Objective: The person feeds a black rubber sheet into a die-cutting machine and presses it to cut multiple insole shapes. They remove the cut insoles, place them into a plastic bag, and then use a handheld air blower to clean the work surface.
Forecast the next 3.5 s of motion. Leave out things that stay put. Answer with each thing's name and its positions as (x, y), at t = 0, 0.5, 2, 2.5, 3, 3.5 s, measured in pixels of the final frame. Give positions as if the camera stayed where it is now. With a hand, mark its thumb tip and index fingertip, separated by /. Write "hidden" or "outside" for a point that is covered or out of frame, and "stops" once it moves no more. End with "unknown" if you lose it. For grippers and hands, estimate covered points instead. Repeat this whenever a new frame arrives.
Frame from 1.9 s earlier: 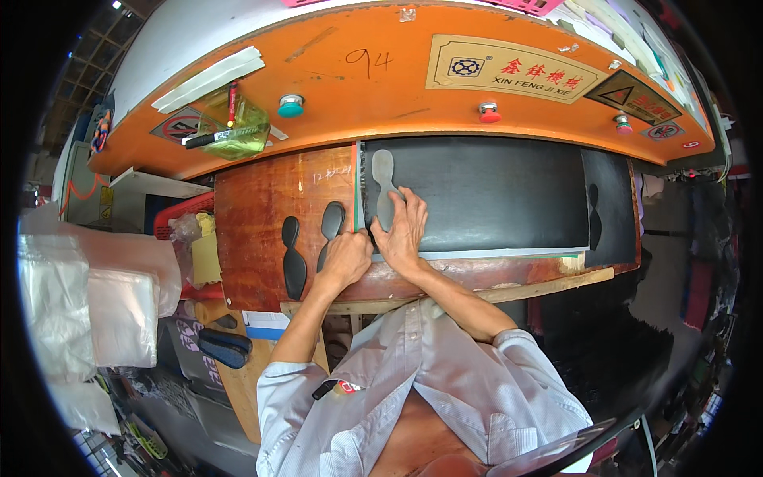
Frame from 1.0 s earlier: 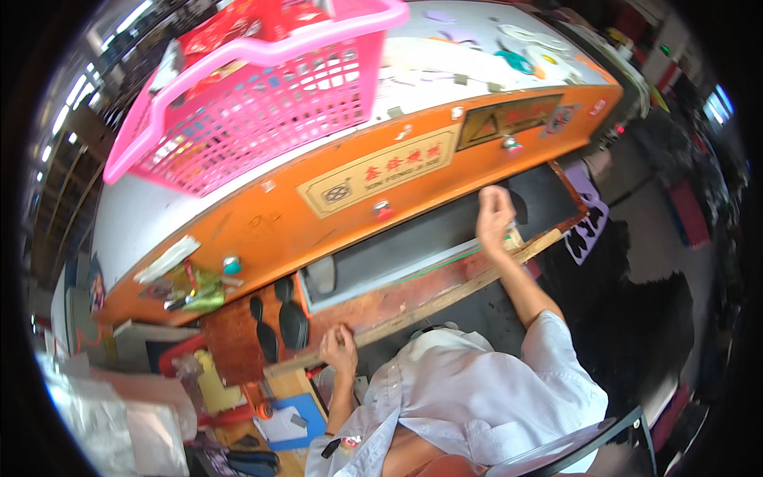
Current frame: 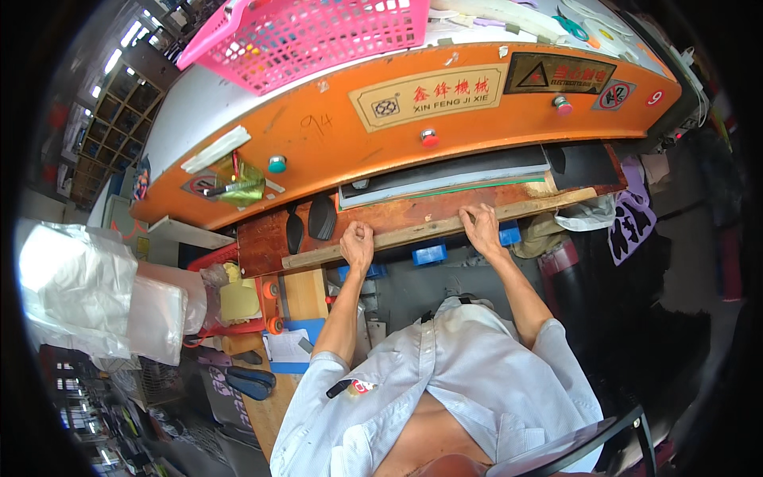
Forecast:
insole-shaped metal cutting die: (360, 185) (357, 213) (385, 189) (385, 189) (385, 189) (390, 214)
sliding wooden press tray: (423, 215) (427, 272) (460, 218) (479, 192) (474, 214) (440, 282)
left hand: (367, 226)/(365, 231) (357, 242)/(349, 230) (363, 238)/(362, 235) (350, 213)/(348, 215) (366, 232)/(364, 233) (378, 243)/(376, 230)
right hand: (463, 213)/(464, 211) (367, 242)/(380, 212) (547, 119)/(548, 125) (454, 203)/(456, 197) (464, 224)/(464, 220) (386, 244)/(400, 217)

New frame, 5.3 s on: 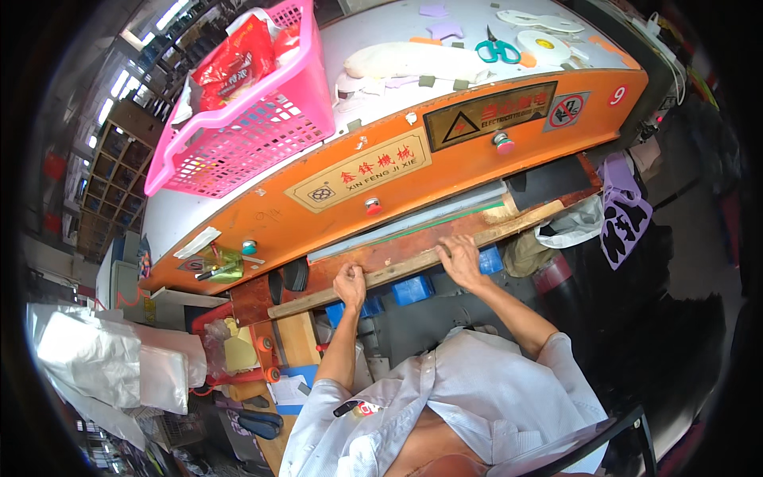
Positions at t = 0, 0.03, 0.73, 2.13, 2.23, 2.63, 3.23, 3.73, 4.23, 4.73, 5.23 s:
insole-shaped metal cutting die: hidden hidden (396, 225) (396, 225) (396, 225) (396, 225) (396, 225) (407, 255) (436, 264) (430, 232) hidden
sliding wooden press tray: (411, 248) (410, 247) (412, 304) (413, 272) (411, 262) (418, 234) (418, 262) (425, 323) (425, 323) (428, 298) (431, 237)
left hand: (356, 266)/(355, 266) (356, 265)/(356, 266) (370, 289)/(367, 274) (383, 284)/(382, 280) (380, 274)/(380, 270) (370, 253)/(369, 252) (379, 268)/(381, 270) (403, 278)/(396, 261) (409, 313)/(401, 296) (406, 305)/(405, 300) (387, 255)/(387, 255)
right hand: (443, 245)/(445, 239) (440, 247)/(442, 240) (405, 279)/(418, 256) (484, 168)/(486, 170) (498, 150)/(499, 155) (468, 228)/(470, 220) (456, 257)/(459, 249) (409, 281)/(422, 254) (442, 299)/(452, 270) (455, 223)/(461, 214) (494, 198)/(494, 200)

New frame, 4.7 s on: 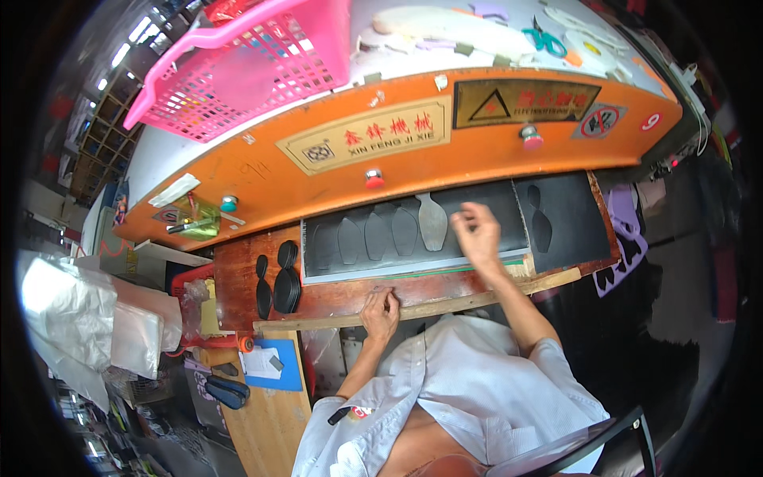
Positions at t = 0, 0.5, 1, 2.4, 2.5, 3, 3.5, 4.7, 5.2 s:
insole-shaped metal cutting die: (430, 218) hidden hidden (458, 238) (457, 225) (455, 191) hidden (480, 251) (493, 249)
sliding wooden press tray: (417, 290) (431, 224) (432, 232) (437, 309) (441, 304) (438, 237) (455, 212) (466, 319) (466, 319)
left hand: (391, 293)/(391, 288) (379, 237)/(379, 237) (379, 235)/(378, 236) (403, 317)/(406, 309) (407, 316)/(410, 309) (402, 248)/(401, 245) (392, 225)/(391, 223) (450, 289)/(450, 268) (437, 326)/(442, 317)
right hand: (459, 213)/(467, 206) (505, 194)/(505, 197) (463, 235)/(466, 228) (452, 272)/(470, 245) (451, 257)/(469, 232) (522, 146)/(524, 149) (480, 227)/(485, 213) (482, 289)/(492, 270) (484, 284)/(504, 259)

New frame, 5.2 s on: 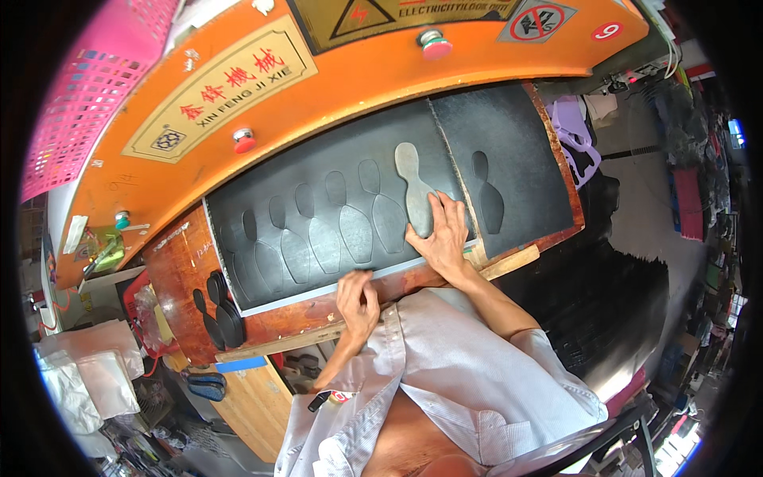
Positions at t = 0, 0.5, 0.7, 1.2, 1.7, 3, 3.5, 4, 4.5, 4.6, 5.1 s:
insole-shaped metal cutting die: (415, 187) (383, 128) (383, 128) (383, 128) (383, 128) (383, 128) (383, 128) (383, 128) hidden hidden hidden
sliding wooden press tray: (387, 284) (401, 243) (408, 221) (425, 176) (412, 161) (371, 176) (365, 179) (361, 178) (350, 157) (344, 151) (348, 136)
left hand: (366, 283)/(369, 272) (356, 249)/(358, 243) (353, 231)/(352, 226) (386, 175)/(383, 171) (384, 151)/(379, 148) (368, 179)/(369, 178) (375, 177)/(375, 174) (379, 176)/(379, 172) (373, 146)/(370, 146) (369, 142)/(360, 142) (345, 137)/(338, 136)
right hand: (411, 227)/(431, 196) (423, 172)/(435, 154) (535, 128)/(531, 127) (607, 93)/(603, 95) (602, 78)/(592, 81) (601, 85)/(599, 93) (602, 86)/(601, 93) (599, 102)/(597, 100) (401, 86)/(403, 85) (389, 86)/(392, 85) (605, 95)/(601, 100)

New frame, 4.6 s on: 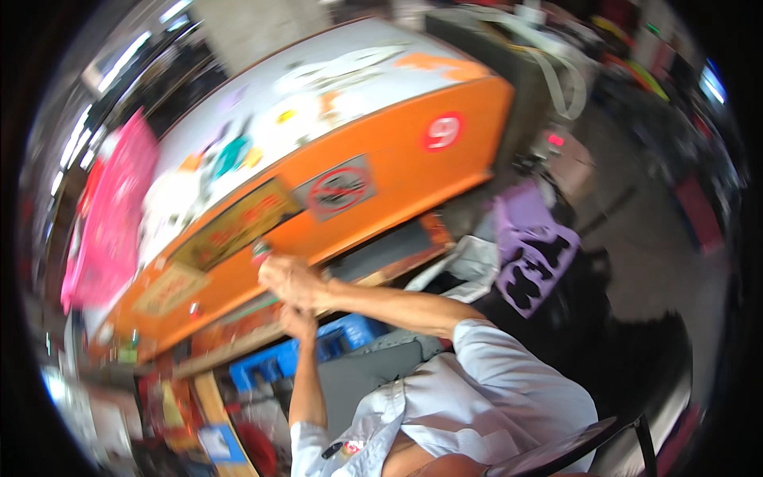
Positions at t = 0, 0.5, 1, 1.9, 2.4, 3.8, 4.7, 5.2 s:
insole-shaped metal cutting die: hidden hidden hidden (304, 344) (343, 342) (318, 353) (329, 343) (327, 346)
sliding wooden press tray: (280, 315) (286, 301) (285, 321) (314, 418) stops
left hand: (306, 303)/(299, 304) (284, 301)/(282, 299) (300, 315)/(300, 315) (306, 372)/(301, 354) (309, 383)/(307, 366) (314, 383)/(315, 376) (316, 387)/(317, 380) (315, 388)/(317, 382)
right hand: (265, 282)/(270, 279) (534, 183)/(535, 189) (535, 156)/(529, 164) (312, 374)/(318, 348) (354, 370)/(360, 346) (330, 369)/(326, 352) (339, 364)/(344, 350) (343, 383)/(349, 362)

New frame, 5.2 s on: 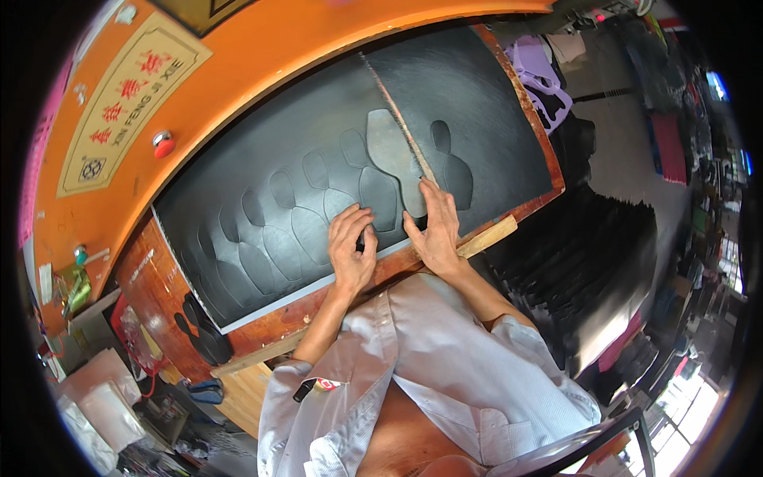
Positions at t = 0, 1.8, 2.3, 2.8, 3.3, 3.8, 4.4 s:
insole-shaped metal cutting die: (396, 161) (382, 93) (382, 93) (382, 93) (382, 93) (429, 162) (491, 162)
sliding wooden press tray: (379, 272) (332, 199) (300, 145) (296, 141) (342, 198) (385, 279) (385, 279)
left hand: (367, 229)/(371, 219) (296, 225)/(294, 219) (260, 171)/(259, 168) (259, 171)/(257, 170) (312, 227)/(304, 215) (419, 210)/(393, 177) (407, 220)/(398, 192)
right hand: (408, 216)/(424, 183) (454, 53)/(454, 59) (399, 90)/(407, 99) (352, 154)/(360, 140) (402, 191)/(410, 173) (439, 195)/(438, 180) (444, 214)/(449, 204)

